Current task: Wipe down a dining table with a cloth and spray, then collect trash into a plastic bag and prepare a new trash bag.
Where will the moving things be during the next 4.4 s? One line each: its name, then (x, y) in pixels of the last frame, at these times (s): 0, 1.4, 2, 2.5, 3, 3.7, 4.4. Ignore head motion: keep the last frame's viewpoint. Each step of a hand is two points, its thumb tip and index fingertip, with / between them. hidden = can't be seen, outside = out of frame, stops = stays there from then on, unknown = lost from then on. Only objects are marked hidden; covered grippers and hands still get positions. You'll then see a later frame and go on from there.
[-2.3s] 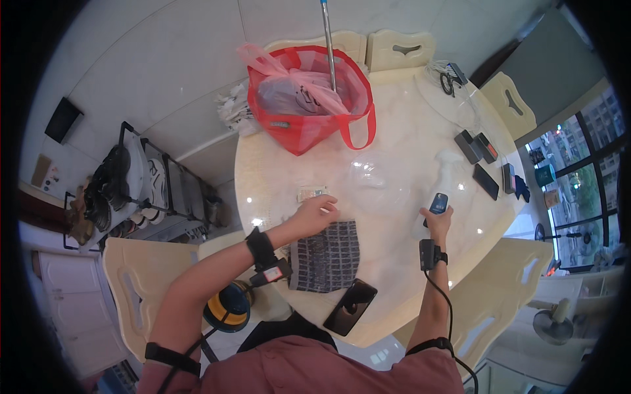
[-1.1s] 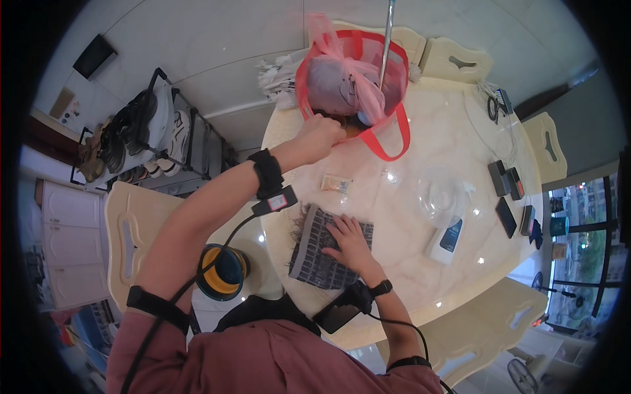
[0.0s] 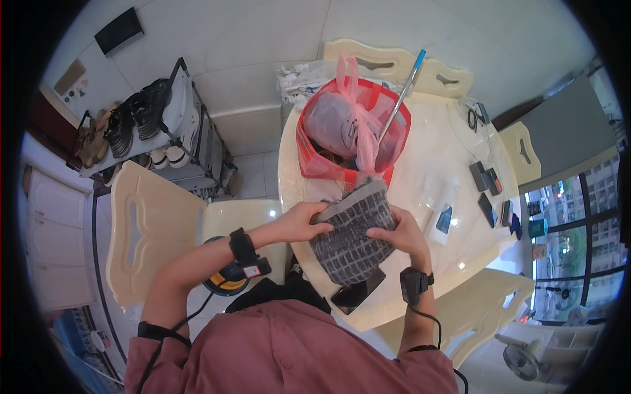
gray checkered towel: (353, 234) (356, 215) (356, 215) (356, 215) (356, 215) (356, 215) (359, 200)
pink plastic bag of cloths: (341, 122) (376, 138) (346, 254) (351, 259) (354, 273) (335, 283) (321, 281)
red mesh tote bag: (353, 136) (305, 136) (348, 139) stops
left hand: (330, 235)/(334, 208) (310, 200)/(310, 177) (318, 211)/(323, 200) (343, 221)/(352, 210) (283, 208)/(285, 199) (254, 282)/(290, 278) (249, 306)/(292, 304)
right hand: (369, 230)/(371, 212) (448, 117)/(443, 92) (408, 239)/(412, 229) (409, 255)/(412, 249) (437, 264)/(435, 259) (378, 332)/(364, 315) (383, 218)/(382, 211)

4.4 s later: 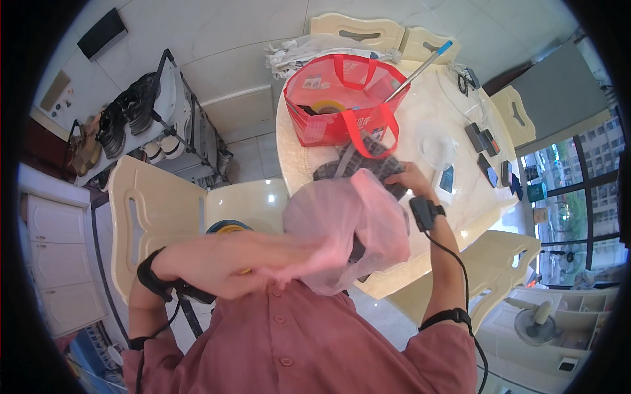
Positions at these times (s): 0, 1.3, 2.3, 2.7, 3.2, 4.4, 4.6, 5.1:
gray checkered towel: (363, 164) (322, 237) (338, 207) (324, 200) (313, 196) (332, 239) (323, 246) (438, 219)
pink plastic bag of cloths: (345, 229) (392, 219) (374, 269) (391, 208) (387, 218) (322, 194) (350, 203) (329, 209)
left hand: (268, 271)/(315, 261) (298, 163)/(310, 157) (291, 183)/(306, 181) (285, 174)/(306, 169) (285, 206)/(294, 167) (292, 205)/(312, 196) (302, 207)/(318, 209) (310, 163)/(327, 141)
right hand: (389, 180)/(387, 173) (389, 293)/(342, 287) (385, 213)/(369, 204) (368, 221)/(371, 212) (354, 226)/(356, 207) (397, 219)/(390, 199) (358, 254)/(375, 190) (435, 242)/(446, 212)

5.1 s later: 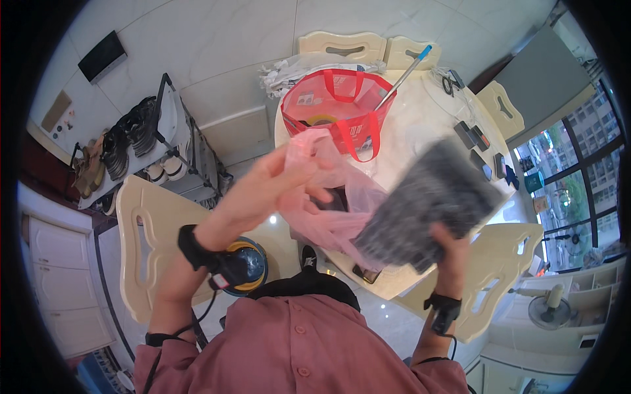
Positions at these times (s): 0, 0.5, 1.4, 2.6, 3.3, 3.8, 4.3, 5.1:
gray checkered towel: (432, 205) (349, 224) (354, 221) (377, 248) (382, 216) (356, 218) (399, 225) hidden
pink plastic bag of cloths: (330, 202) (340, 216) (369, 228) (378, 229) (390, 215) (369, 224) (384, 224) (347, 219)
left hand: (311, 161)/(324, 144) (290, 215)/(308, 175) (304, 246)/(325, 195) (375, 235)/(390, 221) (352, 223)/(368, 185) (322, 240)/(333, 186) (330, 241)/(340, 189) (425, 231)/(434, 204)
right hand: (432, 227)/(440, 200) (387, 253)/(381, 231) (431, 269)/(429, 252) (403, 210)/(404, 186) (376, 247)/(370, 224) (388, 229)/(387, 200) (436, 237)/(432, 204) (396, 236)/(415, 202)

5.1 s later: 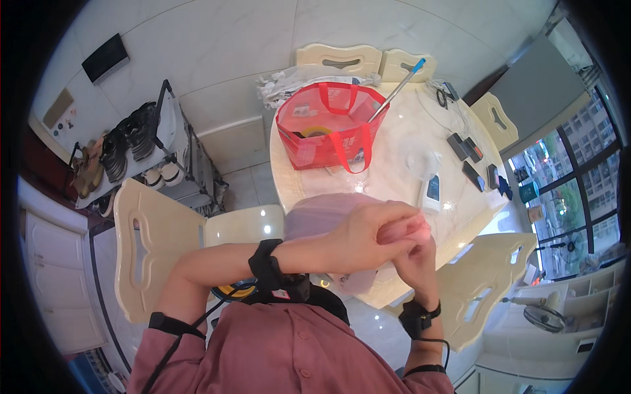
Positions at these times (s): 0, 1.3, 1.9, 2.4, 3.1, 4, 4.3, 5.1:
gray checkered towel: hidden hidden hidden hidden (431, 251) (386, 168) stops
pink plastic bag of cloths: (335, 227) (397, 247) (376, 237) (377, 237) (353, 230) (366, 243) (366, 244) (371, 246)
left hand: (409, 237)/(418, 211) (375, 237)/(393, 221) (350, 206)/(358, 196) (341, 241)/(346, 229) (316, 232)/(319, 223) (303, 207)/(332, 210) (312, 207)/(340, 209) (370, 212)/(386, 207)
right hand: (382, 243)/(401, 211) (398, 222)/(371, 239) (361, 249)/(362, 228) (362, 219)/(363, 208) (466, 242)/(462, 230) (429, 251)/(423, 255) (452, 222)/(439, 217) (386, 233)/(386, 208)

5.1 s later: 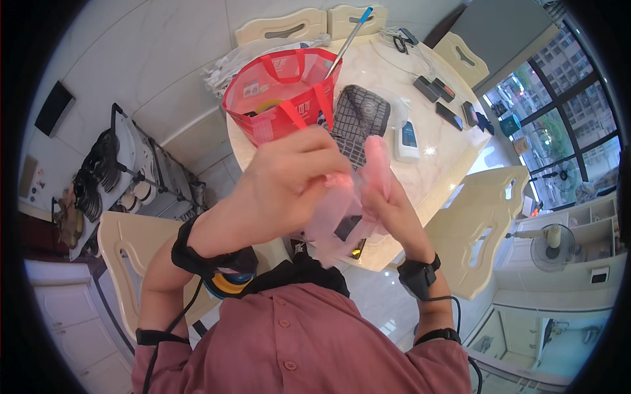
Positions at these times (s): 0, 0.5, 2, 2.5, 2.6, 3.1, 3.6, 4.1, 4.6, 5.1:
pink plastic bag of cloths: (343, 215) (339, 213) (323, 204) (311, 195) (309, 193) (392, 156) (283, 43) (292, 82) (270, 86) hidden
red mesh tote bag: (282, 95) (282, 95) (282, 95) (282, 95) (282, 95) (276, 91) (272, 114) (264, 104) (267, 113) hidden
left hand: (328, 179)/(345, 169) (333, 191)/(353, 168) (271, 147)/(273, 153) (348, 197)/(348, 196) (349, 200)/(350, 201) (262, 141)/(259, 111) (255, 156)/(258, 128) (252, 142)/(253, 119) (233, 184)/(229, 164) (267, 358)/(263, 357)
right hand: (359, 195)/(355, 168) (367, 171)/(339, 190) (372, 246)/(379, 249) (348, 204)/(352, 177) (334, 219)/(335, 190) (432, 121)/(427, 112) (342, 8)/(337, 1) (311, 50)/(305, 48) (271, 62)/(266, 60) (219, 288)/(217, 283)

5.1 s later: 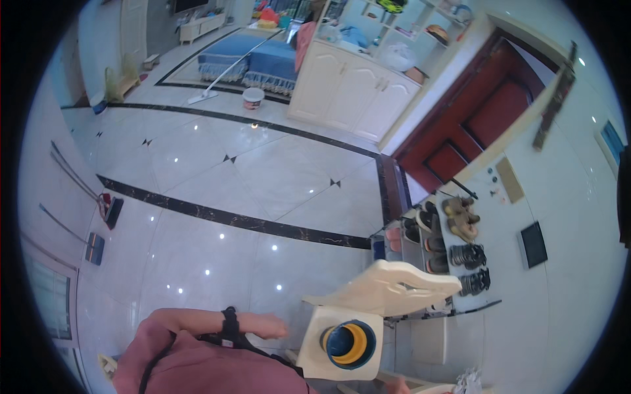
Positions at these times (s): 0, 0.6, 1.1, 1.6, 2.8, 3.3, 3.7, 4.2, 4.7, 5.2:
left hand: (280, 337)/(283, 333) (193, 253)/(197, 246) (192, 143)/(192, 142) (170, 104)/(171, 104) (152, 68)/(152, 70) (168, 46)/(168, 47) (166, 51)/(166, 52) (200, 25)/(200, 26) (197, 26)/(197, 25) (209, 19)/(207, 19)
right hand: (399, 385)/(398, 381) (300, 271)/(301, 276) (281, 175)/(283, 186) (239, 136)/(243, 134) (206, 86)/(207, 88) (202, 53)/(203, 54) (204, 42)/(204, 43) (217, 51)/(216, 53) (222, 25)/(222, 26) (230, 30)/(230, 32)

